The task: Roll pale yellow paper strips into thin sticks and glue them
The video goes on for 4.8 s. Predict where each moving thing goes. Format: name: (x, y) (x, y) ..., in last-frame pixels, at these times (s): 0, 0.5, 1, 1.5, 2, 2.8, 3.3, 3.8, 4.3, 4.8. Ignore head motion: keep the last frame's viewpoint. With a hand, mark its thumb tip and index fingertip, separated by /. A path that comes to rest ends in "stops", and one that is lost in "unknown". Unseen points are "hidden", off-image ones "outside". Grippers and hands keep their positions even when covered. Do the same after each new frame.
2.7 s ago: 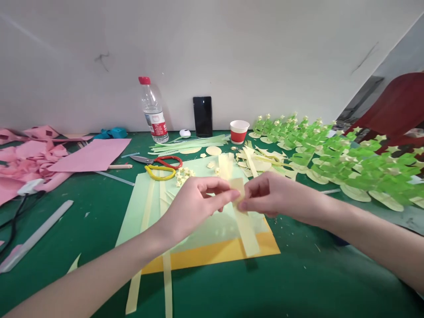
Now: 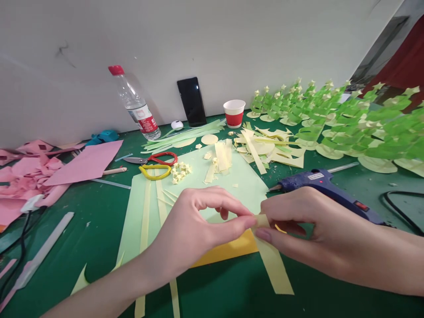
pale yellow paper strip: (273, 257) (266, 254) (259, 260) (253, 256) (250, 255) (247, 252) (263, 262) (259, 274) (249, 280) (247, 278)
left hand: (254, 219)/(257, 230) (249, 211)/(255, 231) (263, 229)/(255, 240) (267, 239)/(261, 238) (274, 251)/(246, 250) (265, 227)/(272, 239) (259, 225)/(274, 240) (272, 249)/(268, 253) (283, 266)/(264, 249) (279, 252)/(273, 249)
right hand: (251, 222)/(296, 239) (254, 225)/(300, 242) (252, 230)/(286, 254) (270, 226)/(266, 251) (269, 233)/(270, 250) (262, 207)/(259, 226) (257, 209)/(262, 226) (259, 224)/(265, 241) (257, 223)/(263, 246) (256, 220)/(258, 235)

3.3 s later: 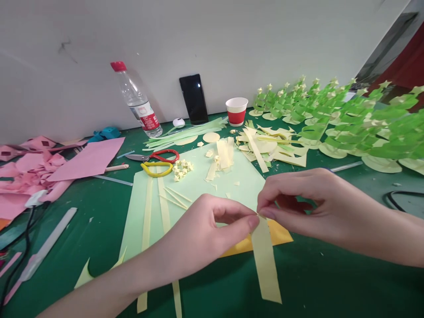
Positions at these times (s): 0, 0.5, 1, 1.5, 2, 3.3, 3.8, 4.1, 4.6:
pale yellow paper strip: (266, 258) (261, 270) (251, 275) (250, 273) (250, 274) (266, 275) (268, 277) (270, 275) (264, 257)
left hand: (262, 222)/(277, 237) (275, 245)/(271, 250) (286, 263)/(267, 246) (282, 248)/(276, 245) (291, 261)/(277, 242) (298, 253)/(287, 233) (284, 265)/(284, 235) (279, 262)/(285, 239) (289, 283)/(272, 221)
right hand: (260, 206)/(265, 223) (262, 221)/(268, 238) (260, 220)/(266, 243) (259, 217)/(260, 232) (261, 223)/(275, 245) (264, 225)/(279, 243) (267, 224)/(276, 241) (271, 224)/(281, 239) (259, 230)/(265, 243)

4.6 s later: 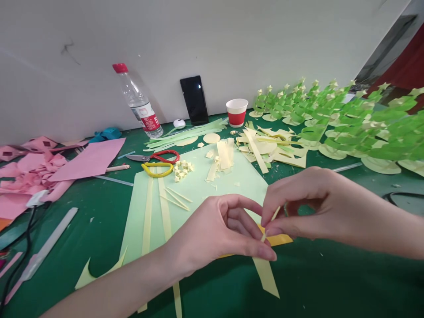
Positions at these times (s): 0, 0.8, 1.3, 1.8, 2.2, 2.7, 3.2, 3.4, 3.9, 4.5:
pale yellow paper strip: (264, 256) (255, 215) (258, 226) (254, 225) (241, 209) (261, 212) (245, 203) (240, 208) (236, 214) (248, 204)
left hand: (288, 282)/(272, 221) (280, 225)/(257, 196) (294, 250)/(276, 237) (282, 240)/(269, 239) (264, 215)/(243, 227) (259, 214)/(283, 216) (257, 208)/(266, 220) (255, 210)/(258, 224) (248, 210)/(239, 236) (245, 194)/(230, 233)
right hand: (258, 230)/(265, 243) (253, 208)/(270, 221) (262, 241)/(251, 246) (251, 261)/(269, 261) (263, 220)/(265, 245) (268, 228)/(292, 252) (259, 235)/(270, 247) (267, 213)/(264, 238) (267, 218)/(266, 235) (292, 198)/(282, 224)

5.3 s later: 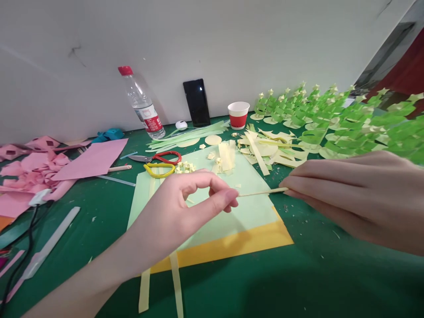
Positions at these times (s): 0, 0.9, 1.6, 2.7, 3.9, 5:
pale yellow paper strip: (261, 193) (265, 185) (267, 179) (269, 193) (269, 207) (279, 183)
left hand: (235, 188)/(228, 221) (235, 193)/(226, 207) (233, 184)/(232, 209) (240, 192)/(233, 230) (255, 209)/(264, 233) (240, 193)/(250, 213)

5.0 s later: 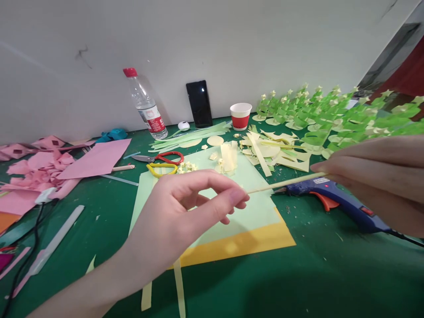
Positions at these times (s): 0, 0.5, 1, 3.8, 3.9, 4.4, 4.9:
pale yellow paper strip: (282, 184) (281, 192) (281, 199) (277, 203) (277, 203) (277, 186) (251, 222)
left hand: (244, 193)/(254, 212) (248, 206)/(247, 189) (247, 203)/(243, 252) (247, 208)/(251, 222) (244, 206)/(247, 225) (236, 187)/(234, 224) (266, 227)/(273, 221)

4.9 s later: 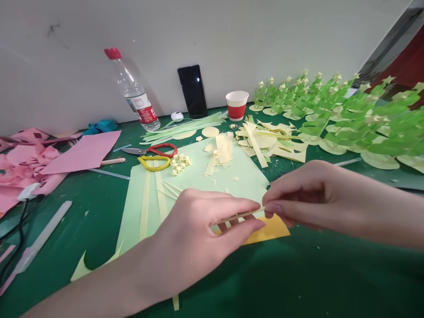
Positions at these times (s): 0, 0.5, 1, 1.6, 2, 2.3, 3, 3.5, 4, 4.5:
pale yellow paper strip: (245, 215) (239, 213) (238, 213) (238, 215) (239, 211) (236, 213) (253, 205) (253, 205) (253, 199) (243, 197)
left hand: (260, 220)/(268, 213) (251, 213)/(266, 222) (250, 215)/(264, 225) (255, 216)/(271, 220) (254, 212)/(277, 219) (251, 215)/(276, 226) (255, 208)/(260, 217) (263, 206)/(269, 215) (258, 200)/(264, 211) (249, 201)/(253, 205)
right hand: (262, 213)/(273, 237) (264, 208)/(286, 244) (264, 218)/(265, 235) (266, 208)/(266, 225) (265, 207)/(261, 222) (256, 208)/(263, 227) (256, 205)/(258, 206) (260, 209)/(265, 216) (258, 191)/(265, 202) (323, 192)/(328, 189)

